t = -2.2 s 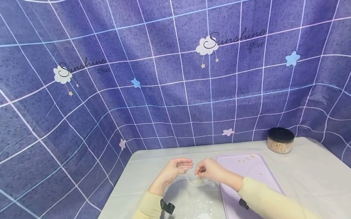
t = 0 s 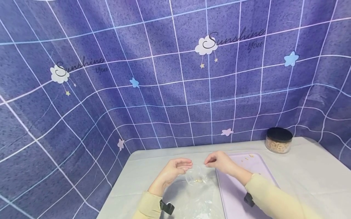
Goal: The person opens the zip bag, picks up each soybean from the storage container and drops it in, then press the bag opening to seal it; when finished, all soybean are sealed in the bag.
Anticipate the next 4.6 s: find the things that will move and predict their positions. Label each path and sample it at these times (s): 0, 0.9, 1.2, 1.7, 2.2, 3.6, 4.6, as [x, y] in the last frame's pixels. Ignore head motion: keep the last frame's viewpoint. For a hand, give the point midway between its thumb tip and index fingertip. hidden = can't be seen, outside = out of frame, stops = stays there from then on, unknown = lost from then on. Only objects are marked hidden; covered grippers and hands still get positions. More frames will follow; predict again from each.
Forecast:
soybean: [242, 161] [242, 161] [241, 160] [241, 160] [240, 160] [197, 172] hidden
right hand: [202, 165] [198, 169] [216, 161] [234, 159] [238, 160] [194, 172] [243, 158]

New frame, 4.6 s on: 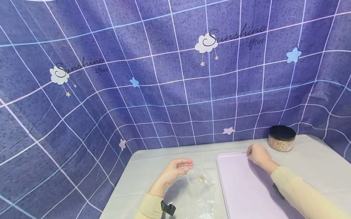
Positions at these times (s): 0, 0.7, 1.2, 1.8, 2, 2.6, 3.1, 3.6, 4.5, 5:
soybean: hidden [247, 158] [218, 163] [196, 176] hidden hidden hidden hidden hidden hidden
soybean: [248, 157] [248, 157] [248, 157] [248, 157] [248, 157] hidden hidden [242, 159] [201, 174] hidden
right hand: [245, 156] [245, 157] [214, 164] [194, 176] [196, 172] [229, 154] [244, 156] [240, 159] [199, 175] [206, 169]

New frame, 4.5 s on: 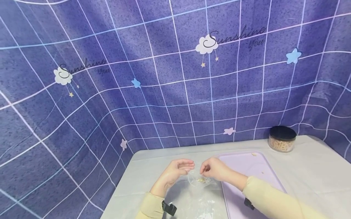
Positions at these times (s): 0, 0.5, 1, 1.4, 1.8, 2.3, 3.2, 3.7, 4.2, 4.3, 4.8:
soybean: [262, 172] [262, 172] [259, 172] [257, 171] [254, 171] [216, 167] hidden hidden hidden hidden hidden
soybean: [256, 155] [256, 155] [256, 155] [256, 155] [256, 155] [256, 155] [256, 155] [255, 155] [254, 155] [254, 155] [241, 154]
right hand: [199, 174] [207, 169] [245, 166] [257, 170] [252, 169] [214, 168] [202, 166] [238, 151] [251, 153] [251, 153] [237, 155]

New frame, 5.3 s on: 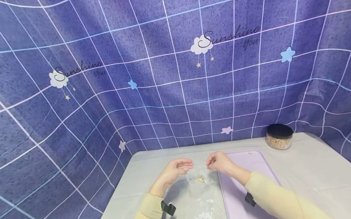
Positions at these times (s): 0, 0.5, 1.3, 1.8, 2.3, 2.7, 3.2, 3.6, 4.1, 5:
soybean: [208, 166] [198, 174] hidden hidden hidden hidden hidden hidden hidden hidden
soybean: [251, 154] [251, 154] hidden hidden [243, 152] [220, 157] [197, 172] hidden hidden hidden
right hand: [205, 167] [196, 175] [236, 150] [248, 152] [241, 152] [217, 158] [196, 173] [199, 168] [225, 152] [245, 151]

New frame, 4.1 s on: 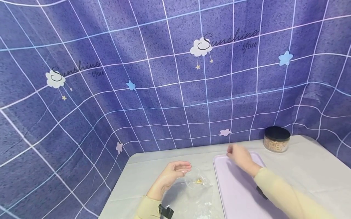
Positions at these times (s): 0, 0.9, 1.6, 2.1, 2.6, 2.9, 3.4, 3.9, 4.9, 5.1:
clear plastic zip bag: [196, 195] [195, 195] [195, 195] [195, 196] [195, 197] [195, 197] [195, 197] [197, 193] [198, 183] [197, 183]
soybean: hidden hidden [218, 162] [194, 177] hidden hidden hidden hidden hidden hidden
left hand: [183, 170] [181, 170] [182, 170] [182, 170] [181, 170] [181, 169] [181, 169] [180, 166] [173, 159] [172, 158]
right hand: [224, 154] [243, 153] [215, 163] [192, 177] [199, 174] [202, 179] [203, 180] [205, 167] [210, 150] [206, 153]

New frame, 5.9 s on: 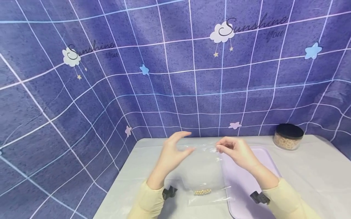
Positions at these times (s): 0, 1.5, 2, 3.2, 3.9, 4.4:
left hand: [189, 142] [204, 150] [201, 151] [189, 151] [183, 152] unknown

